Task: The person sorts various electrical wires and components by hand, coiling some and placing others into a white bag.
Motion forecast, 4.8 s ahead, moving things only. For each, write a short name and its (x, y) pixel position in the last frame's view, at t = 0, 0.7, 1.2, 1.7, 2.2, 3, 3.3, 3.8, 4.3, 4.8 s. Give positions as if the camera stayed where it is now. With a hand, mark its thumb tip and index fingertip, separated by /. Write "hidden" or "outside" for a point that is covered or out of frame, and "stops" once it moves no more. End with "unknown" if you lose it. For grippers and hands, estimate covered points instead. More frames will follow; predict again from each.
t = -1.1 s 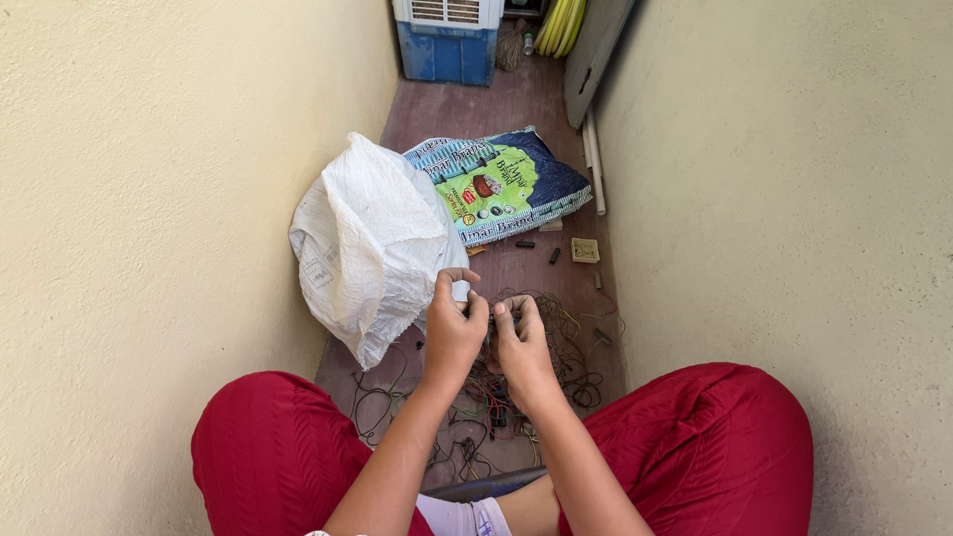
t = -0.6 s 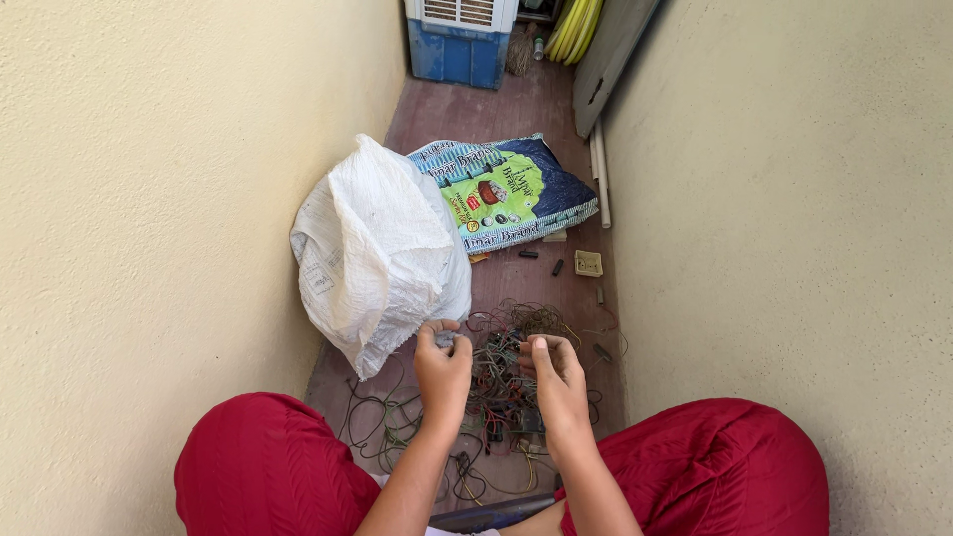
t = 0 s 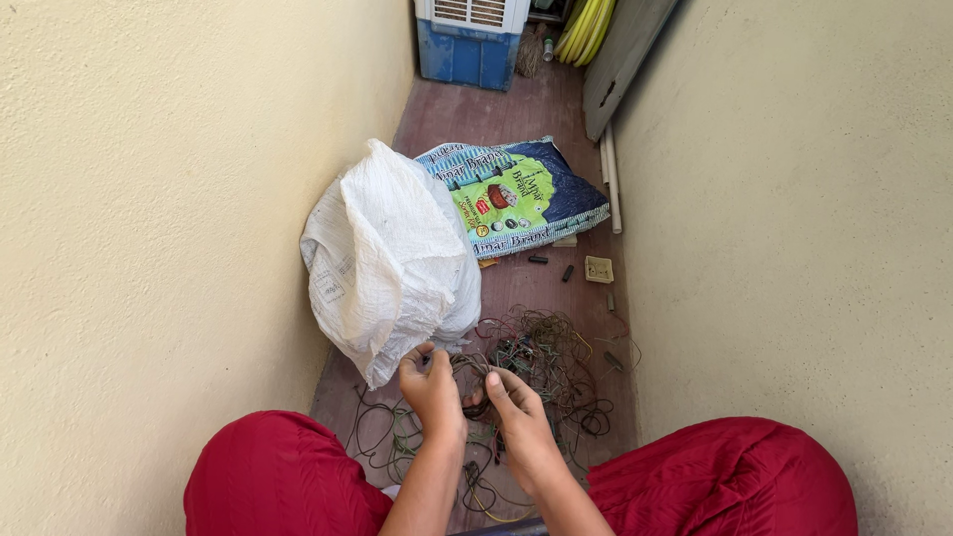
small coil of dark wire: (469, 383) (483, 391) (476, 383) (514, 367) (554, 383) (527, 375) (509, 382) (506, 406) (518, 402) (518, 401)
left hand: (440, 350)/(430, 343) (460, 362)/(452, 359) (457, 347)/(449, 342) (512, 352)/(514, 348) (510, 354)/(522, 356) (493, 348)/(514, 370) (487, 351)/(492, 373) (504, 373)/(503, 388) (501, 368)/(507, 379) (499, 359)/(505, 379)
right hand: (492, 373)/(473, 379) (514, 372)/(494, 376) (482, 399)/(485, 348) (514, 402)/(517, 372) (576, 382)/(570, 371) (522, 376)/(520, 369) (507, 379)/(505, 387) (516, 378)/(504, 404) (537, 375)/(533, 403) (539, 371)/(537, 402)

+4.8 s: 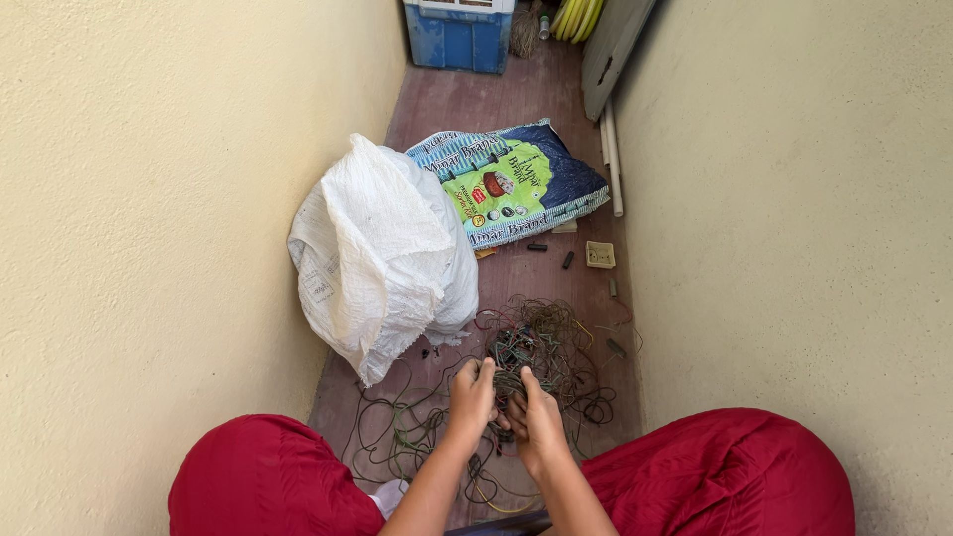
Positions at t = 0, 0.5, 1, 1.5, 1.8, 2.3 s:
small coil of dark wire: (508, 399) (531, 402) (462, 369) (401, 324) (410, 337) (427, 359)
white woven sack: (381, 255) (376, 255) (355, 257) (366, 256) (368, 253) (341, 260)
left hand: (488, 356)/(496, 376) (395, 334)/(400, 315) (367, 307)/(306, 256) (382, 279)/(328, 245) (415, 328)/(388, 303) (257, 259)/(228, 199)
right hand: (529, 368)/(527, 400) (512, 401)/(519, 402) (465, 383)/(461, 364) (439, 339)/(418, 320) (489, 359)/(491, 342) (423, 372)/(444, 358)

